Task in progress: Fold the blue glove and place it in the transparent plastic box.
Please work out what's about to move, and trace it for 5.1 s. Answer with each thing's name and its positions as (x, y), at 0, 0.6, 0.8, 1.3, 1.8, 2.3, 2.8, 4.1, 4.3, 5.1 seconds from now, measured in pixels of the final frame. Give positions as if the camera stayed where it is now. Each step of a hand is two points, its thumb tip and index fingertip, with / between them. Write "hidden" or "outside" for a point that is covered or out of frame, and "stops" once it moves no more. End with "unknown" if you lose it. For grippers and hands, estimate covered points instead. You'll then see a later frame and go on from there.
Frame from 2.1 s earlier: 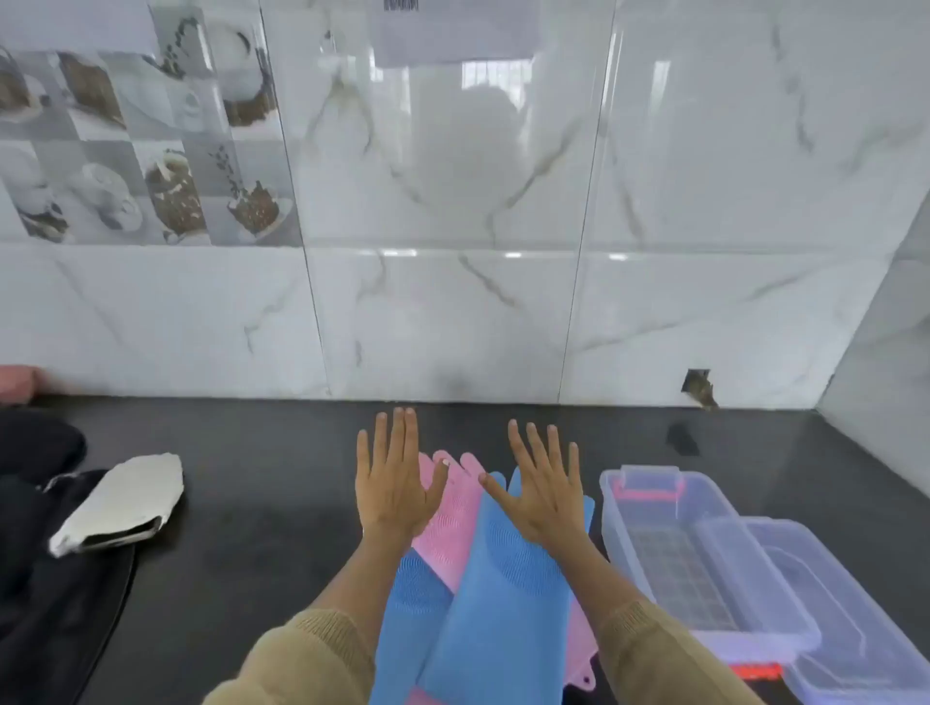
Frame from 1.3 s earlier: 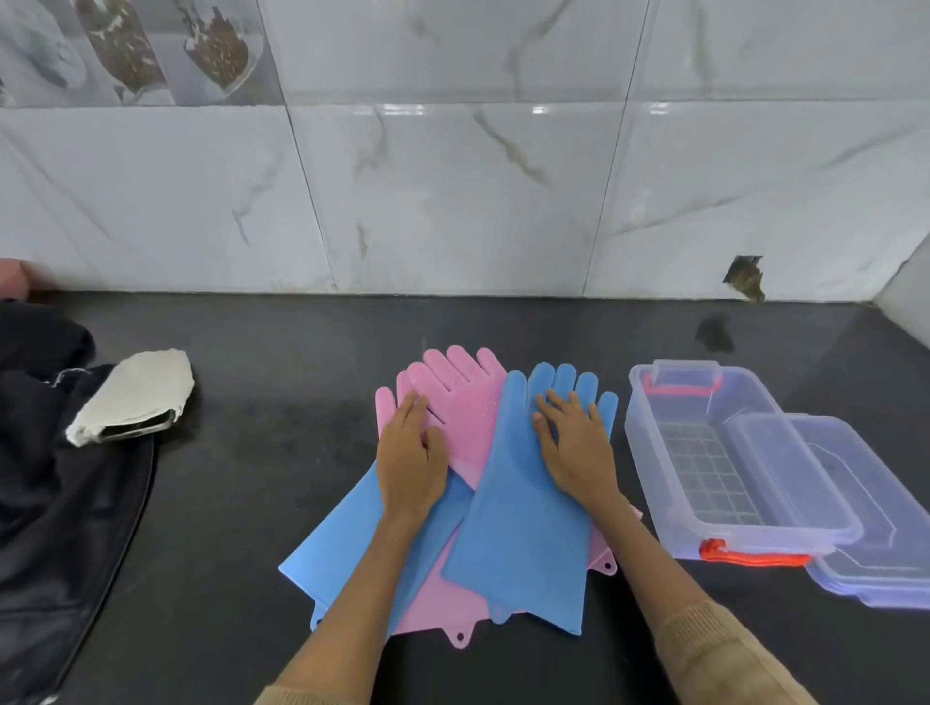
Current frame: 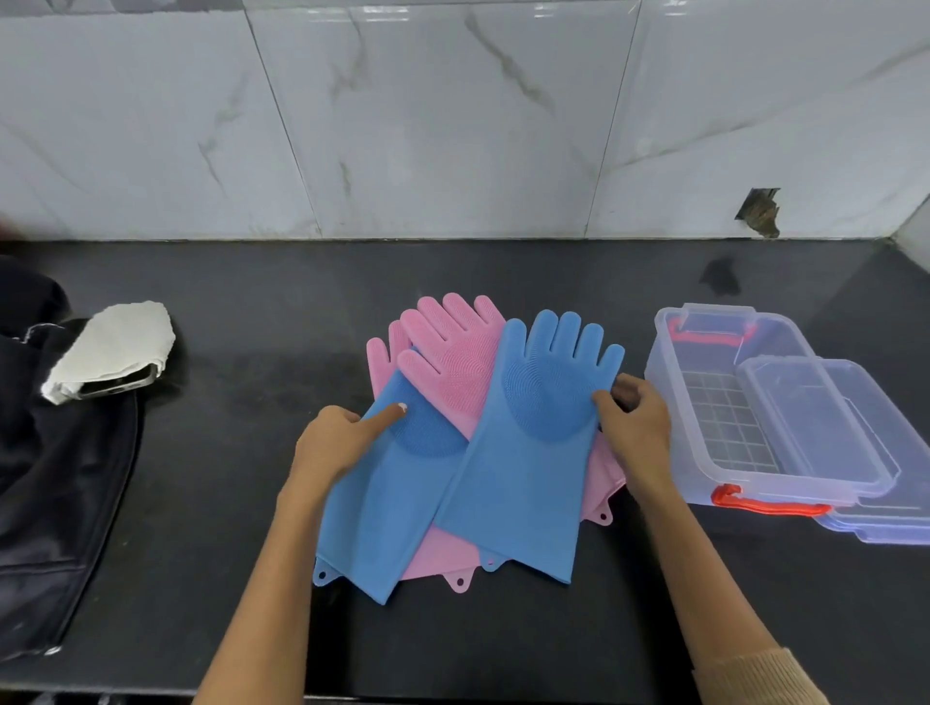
blue rubber glove: (530, 446) (534, 462) (527, 464) (374, 475) (221, 498) (240, 500) (232, 501) (564, 453) (577, 446) (600, 452)
blue rubber glove: (392, 480) (392, 498) (392, 500) (242, 531) (80, 601) (98, 572) stops
pink rubber glove: (465, 378) (460, 391) (456, 391) (308, 403) (144, 439) (196, 463) stops
pink rubber glove: (443, 552) (448, 575) (447, 575) (291, 602) (140, 664) (144, 627) stops
left hand: (405, 405)/(347, 435) (404, 462)/(401, 441) (403, 467)/(398, 439) (252, 495)/(249, 469) (87, 557)/(76, 526) (212, 508)/(193, 495) (289, 543)/(294, 549) (647, 494)/(630, 503) (656, 489)/(640, 497) (560, 453)/(550, 467)
right hand: (597, 384)/(610, 371) (562, 416)/(549, 413) (558, 421)/(547, 410) (408, 429)/(400, 418) (244, 453)/(239, 439) (335, 435)/(335, 436) (324, 434)/(328, 443) (607, 399)/(612, 404) (625, 398)/(628, 405) (650, 383)/(648, 389)

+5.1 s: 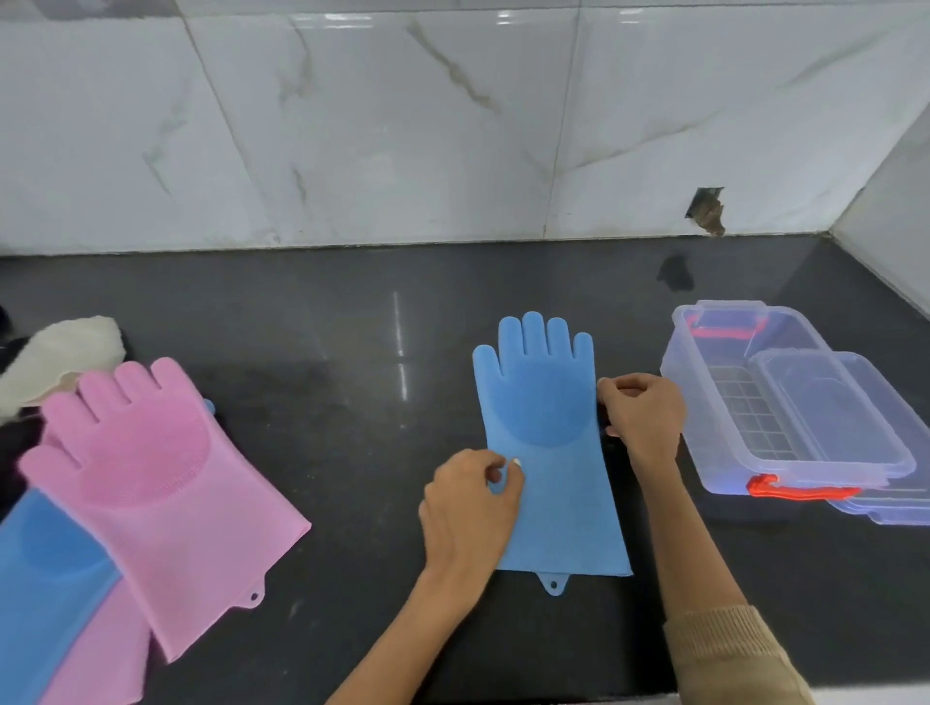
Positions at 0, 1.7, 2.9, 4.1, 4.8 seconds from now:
blue rubber glove: (549, 451) (544, 430) stops
blue rubber glove: (46, 596) outside (209, 619) (414, 439) (412, 465)
left hand: (515, 454)/(508, 467) outside (103, 488)/(174, 449) (401, 403)/(392, 369) (377, 414)/(370, 420)
right hand: (604, 379)/(603, 386) (20, 679)/(45, 607) (155, 654)/(105, 641) (438, 385)/(446, 355) (466, 416)/(479, 391)

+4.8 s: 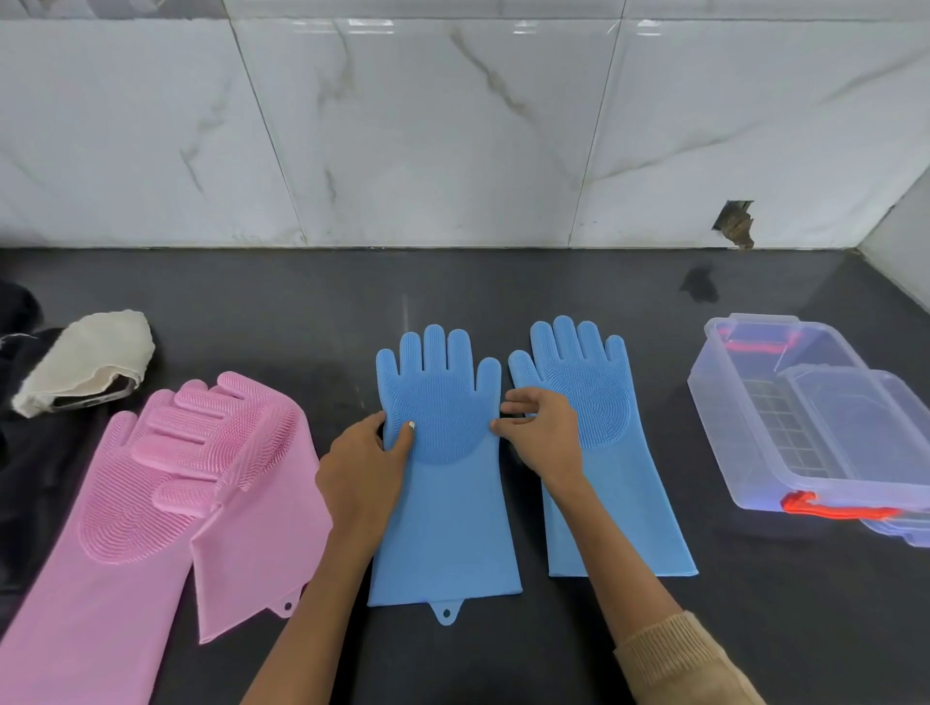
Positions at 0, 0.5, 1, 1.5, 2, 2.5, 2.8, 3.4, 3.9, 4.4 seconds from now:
blue rubber glove: (604, 451) (597, 452) (585, 453) (574, 454) (578, 454) (582, 458) (605, 465) (509, 434) (459, 453) (452, 451)
left hand: (405, 416)/(398, 421) (406, 413)/(393, 425) (411, 406)/(398, 423) (462, 416)/(436, 402) (536, 418)/(519, 436) (532, 411)/(527, 418) (570, 398)/(578, 391) (458, 367)/(466, 329) (398, 411)/(403, 382) (397, 407)/(392, 392)
right hand: (493, 421)/(506, 396) (544, 426)/(551, 431) (521, 444)/(523, 461) (608, 419)/(609, 408) (627, 420)/(635, 409) (618, 414)/(615, 412) (616, 403)/(604, 389) (553, 377)/(540, 344) (506, 408)/(504, 423) (504, 413)/(505, 424)

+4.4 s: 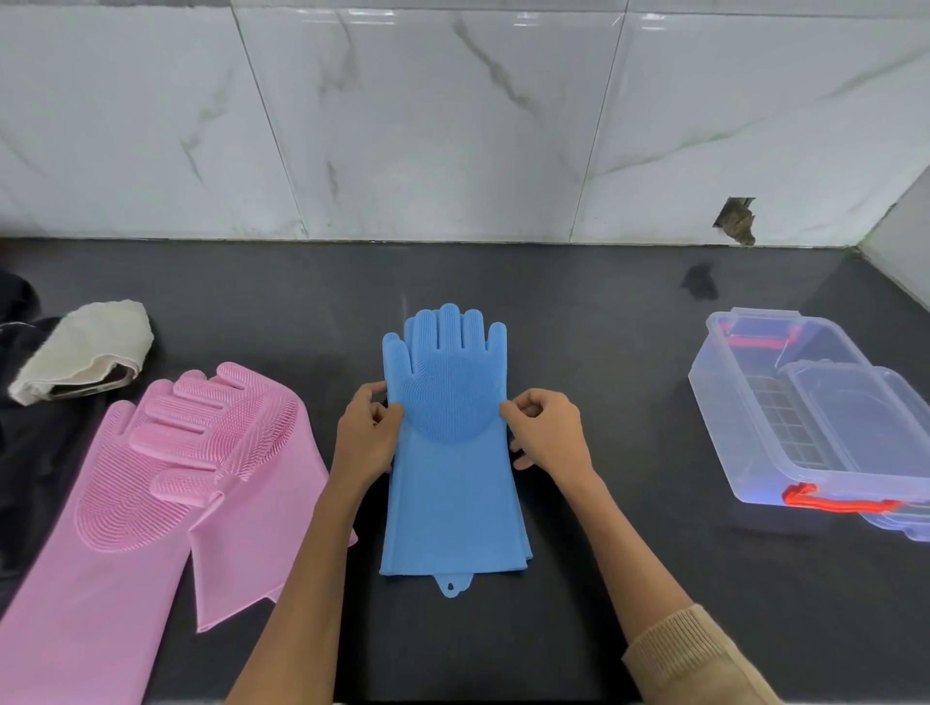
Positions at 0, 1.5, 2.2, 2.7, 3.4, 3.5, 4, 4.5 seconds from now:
blue rubber glove: (452, 443) (453, 438) (460, 448) (487, 479) (486, 480) (487, 480) (487, 483) (478, 412)
blue rubber glove: hidden (448, 441) (455, 453) (484, 486) (489, 491) (490, 489) (489, 487) (491, 438)
left hand: (397, 399)/(392, 384) (391, 420)/(387, 428) (396, 420)/(400, 441) (423, 445)/(413, 469) (396, 511)/(432, 477) (393, 517)/(434, 482) (372, 538)/(425, 513) (426, 438)/(412, 467)
right hand: (505, 405)/(505, 417) (498, 393)/(506, 411) (506, 397)/(524, 434) (527, 428)/(547, 448) (542, 454)/(545, 458) (550, 469)/(535, 464) (602, 525)/(544, 507) (539, 431)/(556, 452)

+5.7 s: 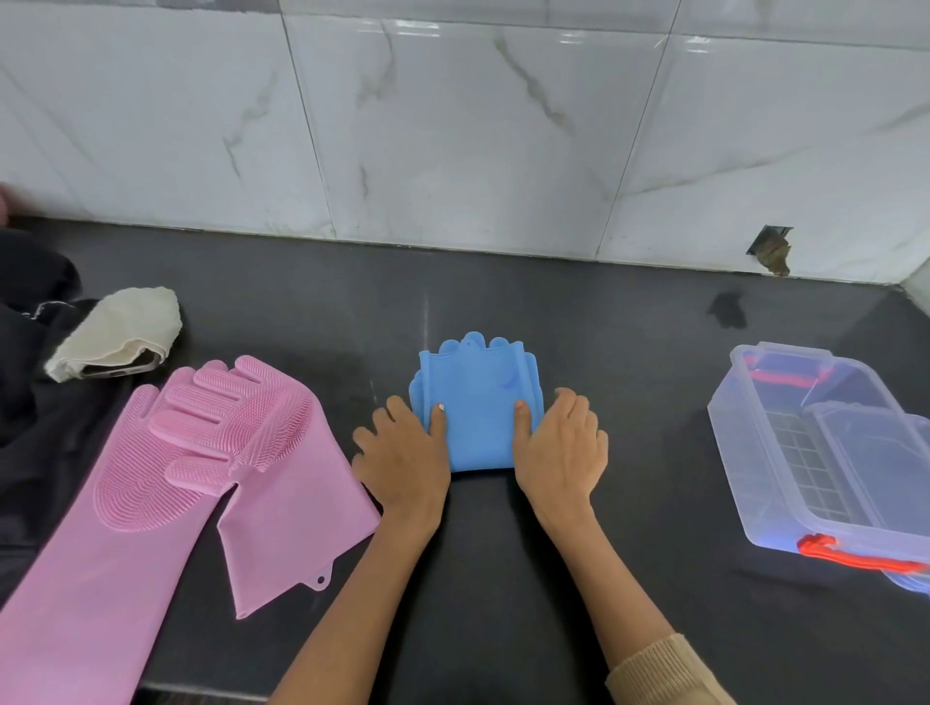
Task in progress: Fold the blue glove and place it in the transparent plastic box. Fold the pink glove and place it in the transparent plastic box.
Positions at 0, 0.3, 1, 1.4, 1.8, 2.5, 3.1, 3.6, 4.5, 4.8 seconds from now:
blue rubber glove: (477, 404) (474, 404) (474, 411) (596, 373) (893, 409) (844, 441) (817, 426) (811, 446) (801, 461) (801, 461)
blue rubber glove: (477, 407) (474, 407) (473, 414) (596, 376) (890, 413) (842, 444) (817, 426) (811, 446) (801, 461) (801, 461)
left hand: (432, 406)/(400, 425) (427, 399)/(413, 425) (427, 391)/(440, 392) (544, 362)/(538, 361) (820, 400)/(770, 354) (782, 420)/(785, 383) (829, 406)/(785, 372) (801, 391)/(775, 357) (382, 441)/(339, 409) (356, 488)/(302, 432)
right hand: (527, 401)/(554, 408) (519, 389)/(538, 423) (529, 395)/(512, 404) (674, 358)/(657, 358) outside (902, 439)/(916, 376) (809, 470)/(842, 399) (804, 450)/(844, 392) (431, 425)/(439, 395) (330, 434)/(333, 414)

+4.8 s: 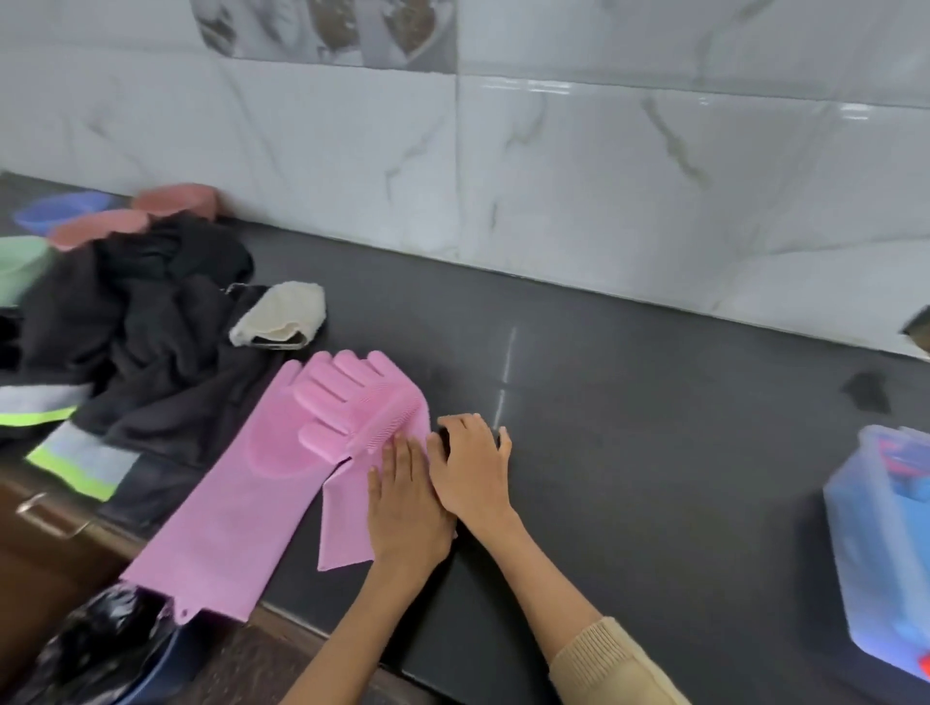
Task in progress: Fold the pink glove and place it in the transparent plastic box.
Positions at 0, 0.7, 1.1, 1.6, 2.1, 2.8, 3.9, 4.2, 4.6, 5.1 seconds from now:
pink rubber glove: (366, 448) (381, 472) (443, 463) (563, 467) (646, 495) (677, 500) stops
pink rubber glove: (247, 501) (247, 501) (247, 501) (247, 501) (247, 501) (247, 501) (289, 460) (378, 436) (494, 442) (543, 445)
left hand: (447, 486)/(410, 424) (453, 506)/(424, 455) (494, 514)/(485, 457) (623, 587)/(620, 561) (731, 680)/(744, 640) (645, 491)/(645, 513) (329, 491)/(337, 503) (405, 490)/(411, 494) (523, 462)/(521, 470) (578, 466)/(568, 471)
right hand: (433, 431)/(437, 414) (402, 388)/(408, 403) (501, 387)/(500, 401) (650, 416)/(647, 432) (730, 431)/(729, 446) (730, 415)/(728, 420) (387, 400)/(389, 406) (458, 388)/(456, 397) (572, 392)/(574, 404) (599, 401)/(604, 407)

